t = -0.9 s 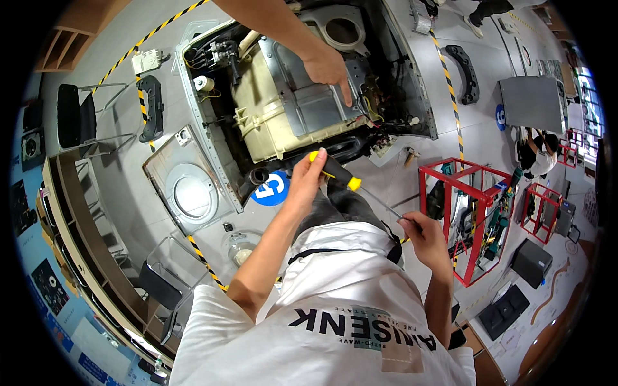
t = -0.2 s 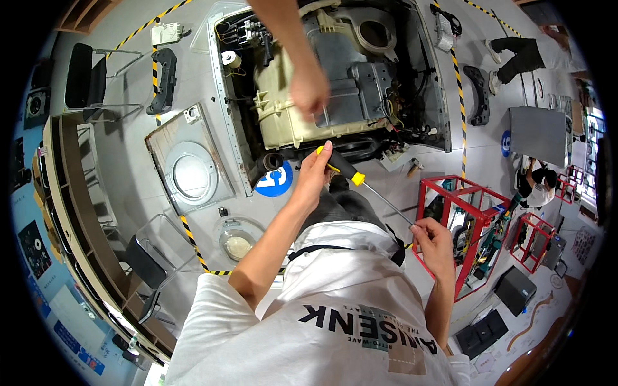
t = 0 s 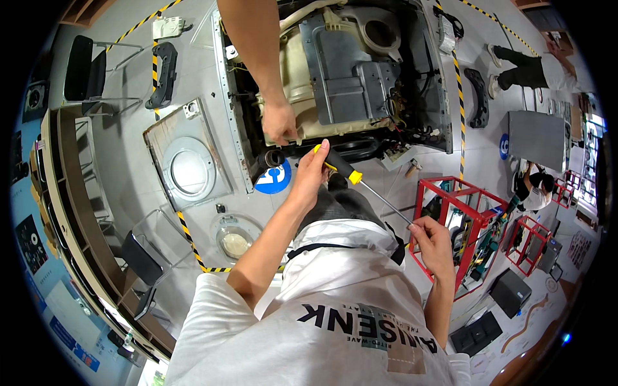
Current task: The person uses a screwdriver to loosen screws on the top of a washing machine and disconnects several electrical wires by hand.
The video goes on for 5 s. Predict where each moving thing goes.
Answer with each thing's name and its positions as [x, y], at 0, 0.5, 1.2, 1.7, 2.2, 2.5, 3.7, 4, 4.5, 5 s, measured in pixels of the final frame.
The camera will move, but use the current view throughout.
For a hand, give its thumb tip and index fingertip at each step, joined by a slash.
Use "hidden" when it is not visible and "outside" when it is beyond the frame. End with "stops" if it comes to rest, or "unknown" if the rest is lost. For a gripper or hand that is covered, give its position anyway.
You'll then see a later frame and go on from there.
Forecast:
yellow and black screwdriver: [355, 178] [357, 183] [364, 194] [392, 224] [403, 244] [386, 248] [340, 263] [340, 263] [339, 240] [332, 206]
left hand: [325, 141]/[328, 161] [327, 152]/[329, 170] [337, 165]/[335, 183] [369, 199]/[365, 209] [382, 226]/[379, 232] [357, 228]/[359, 237] [306, 244]/[312, 252] [306, 244]/[312, 252] [307, 240]/[315, 236] [310, 216]/[319, 217]
right hand: [412, 228]/[412, 231] [414, 230]/[420, 236] [424, 232]/[425, 241] [451, 241]/[447, 252] [453, 250]/[451, 258] [443, 253]/[441, 261] [412, 271]/[409, 280] [410, 272]/[407, 282] [414, 232]/[413, 234] [373, 113]/[370, 96]

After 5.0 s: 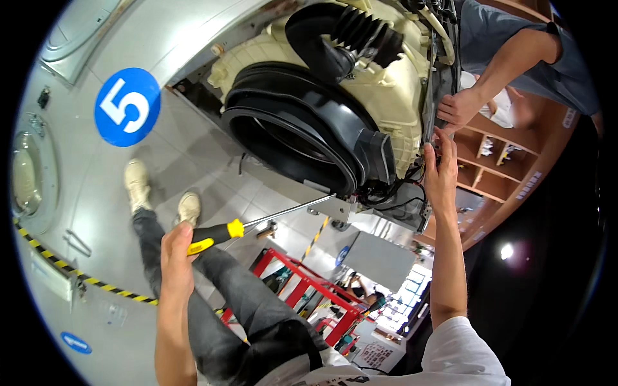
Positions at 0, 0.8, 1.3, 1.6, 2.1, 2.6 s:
yellow and black screwdriver: [236, 229] [223, 242] [251, 236] [267, 232] [255, 226] [217, 206]
left hand: [179, 223]/[192, 237] [176, 242]/[186, 241] [224, 225]/[208, 235] [245, 223]/[224, 227] [231, 210]/[220, 211] [183, 193]/[186, 204]
right hand: [429, 146]/[437, 131] [444, 144]/[446, 134] [428, 165]/[436, 159] [437, 172]/[438, 165] [438, 172]/[440, 165] [411, 181]/[429, 168]

